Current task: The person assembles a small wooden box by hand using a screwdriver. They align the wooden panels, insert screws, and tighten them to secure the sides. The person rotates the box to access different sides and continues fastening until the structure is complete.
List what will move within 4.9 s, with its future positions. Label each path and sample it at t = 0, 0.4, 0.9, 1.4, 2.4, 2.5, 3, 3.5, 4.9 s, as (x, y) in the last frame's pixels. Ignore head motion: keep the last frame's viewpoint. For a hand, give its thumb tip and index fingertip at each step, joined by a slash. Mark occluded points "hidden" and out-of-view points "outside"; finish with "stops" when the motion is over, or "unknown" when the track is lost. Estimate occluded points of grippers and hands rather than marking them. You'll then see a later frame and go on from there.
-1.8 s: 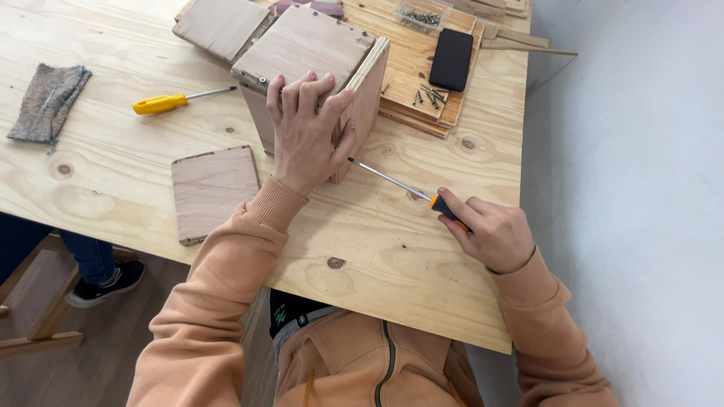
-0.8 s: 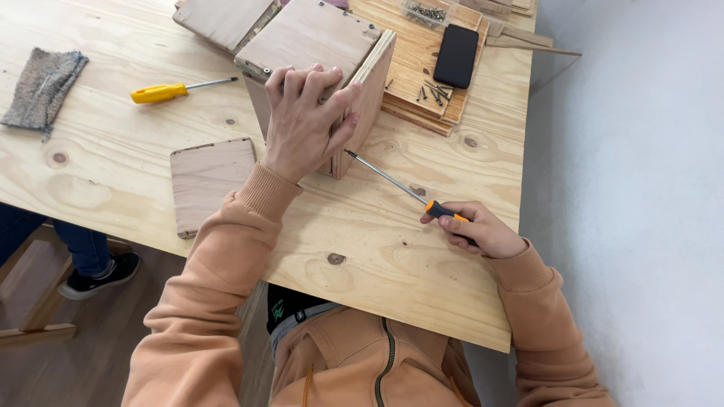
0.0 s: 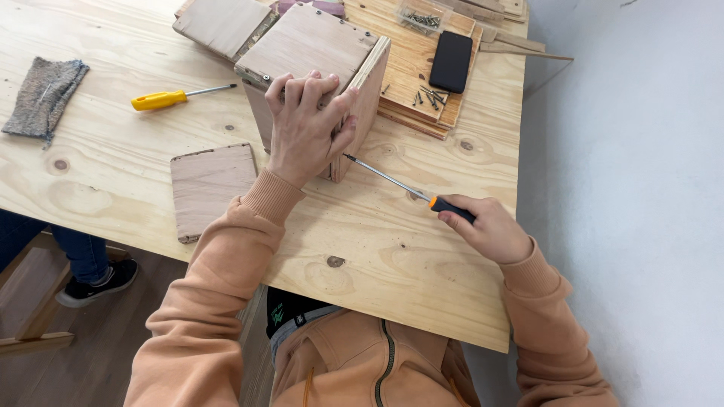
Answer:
right hand: (442, 215)/(436, 205) (453, 204)/(434, 203) (442, 219)/(435, 194) (451, 215)/(424, 211) (450, 213)/(447, 189) (448, 211)/(447, 195) (462, 211)/(437, 226) (455, 215)/(458, 201) (454, 227)/(457, 210)

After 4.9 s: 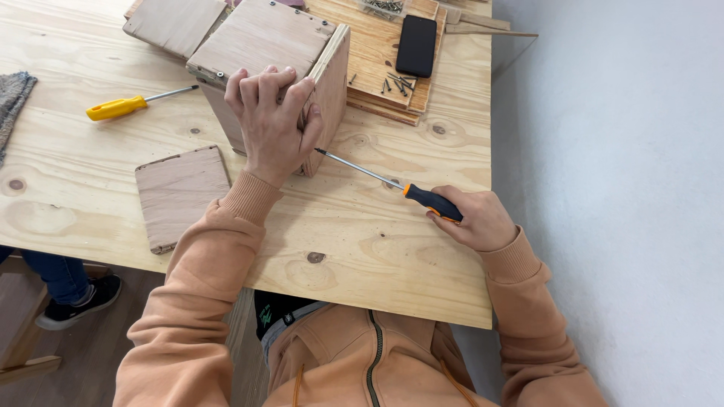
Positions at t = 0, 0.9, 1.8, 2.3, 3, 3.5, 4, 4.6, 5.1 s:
right hand: (431, 213)/(432, 196) (434, 203)/(427, 212) (434, 201)/(435, 184) (442, 194)/(434, 188) (435, 202)/(448, 189) (446, 197)/(449, 184) (441, 195)/(445, 184) (443, 195)/(462, 173) (448, 192)/(451, 177)

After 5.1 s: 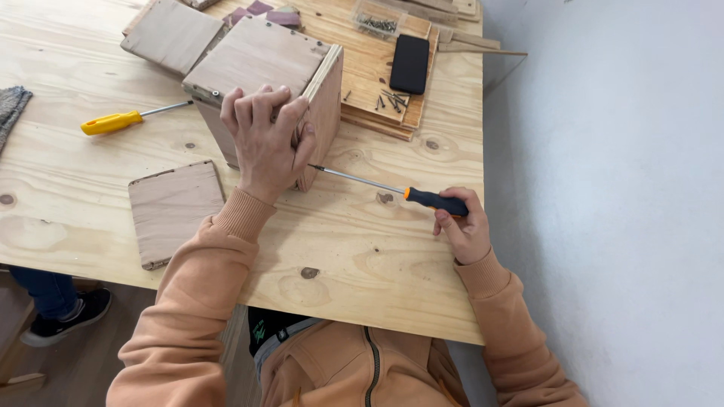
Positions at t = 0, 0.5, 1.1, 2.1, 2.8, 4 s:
black and orange screwdriver: (398, 190) (398, 191) (401, 189) (403, 196) (401, 195) (390, 216)
square reddish plywood panel: (322, 113) (322, 114) (322, 114) (318, 113) (321, 111) (306, 115)
left hand: (310, 123)/(305, 102) (312, 123)/(305, 102) (310, 131)/(306, 101) (313, 144)/(313, 111) (312, 146)/(313, 108) (299, 141)/(309, 109)
right hand: (440, 208)/(443, 193) (445, 209)/(451, 189) (439, 209)/(451, 186) (440, 217)/(455, 205) (431, 219)/(456, 195) (314, 164)/(318, 178)

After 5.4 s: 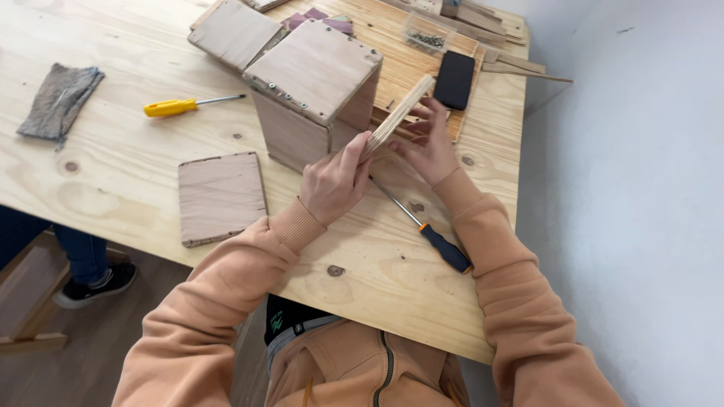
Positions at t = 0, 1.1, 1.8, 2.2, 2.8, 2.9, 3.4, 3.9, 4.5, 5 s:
black and orange screwdriver: (420, 224) (420, 224) (413, 222) (420, 226) (469, 220) (474, 220) (462, 231) (454, 226) (447, 226) (441, 209)
wooden box: (313, 96) (313, 96) (313, 109) (331, 118) (325, 132) (331, 140) (337, 140) (335, 136) (334, 132) (325, 123)
square reddish plywood panel: (398, 120) (498, 181) (489, 173) stops
small dark screw: hidden hidden hidden hidden hidden hidden (386, 197) (376, 195) (372, 193) (364, 182)
left hand: (364, 158)/(366, 134) (293, 132)/(302, 108) (279, 98)/(269, 95) (314, 131)/(289, 121) (382, 181)/(348, 158) (393, 189)/(368, 164) (384, 196)/(370, 177) (373, 197)/(363, 175) (368, 196)/(359, 173) (358, 188)/(355, 160)
right hand: (386, 143)/(421, 98) (496, 196)/(540, 180) (428, 256)/(431, 227) (436, 239)/(452, 210) (507, 242)/(509, 236) (514, 238)/(515, 236) (505, 236)/(505, 239) (484, 243)/(503, 238) (490, 236)/(502, 228) (495, 221)/(496, 209)

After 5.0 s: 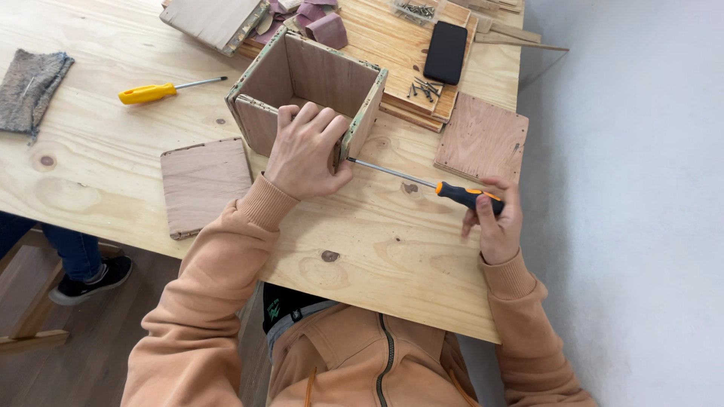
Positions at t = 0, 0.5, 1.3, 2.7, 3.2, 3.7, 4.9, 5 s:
left hand: (344, 166)/(340, 137) (343, 168)/(338, 138) (338, 167)/(335, 137) (337, 168)/(333, 140) (338, 166)/(335, 136) (336, 167)/(334, 136) (331, 169)/(328, 139) (330, 170)/(329, 139)
right hand: (486, 195)/(487, 183) (468, 209)/(504, 179) (473, 207)/(493, 191) (474, 202)/(502, 182) (481, 197)/(468, 194) (478, 199)/(479, 184) (481, 202)/(482, 188) (475, 206)/(499, 184)

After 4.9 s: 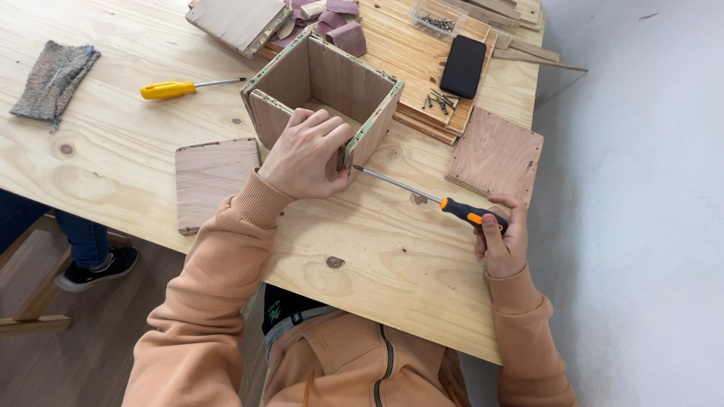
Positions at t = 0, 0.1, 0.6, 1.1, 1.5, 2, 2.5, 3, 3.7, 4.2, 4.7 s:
right hand: (492, 219)/(494, 204) (486, 222)/(511, 202) (475, 224)/(484, 205) (488, 219)/(490, 202) (493, 216)/(493, 203) (479, 228)/(505, 208) (487, 219)/(493, 202) (474, 225)/(507, 205) (498, 221)/(495, 206) (472, 226)/(503, 207) (480, 225)/(504, 207)

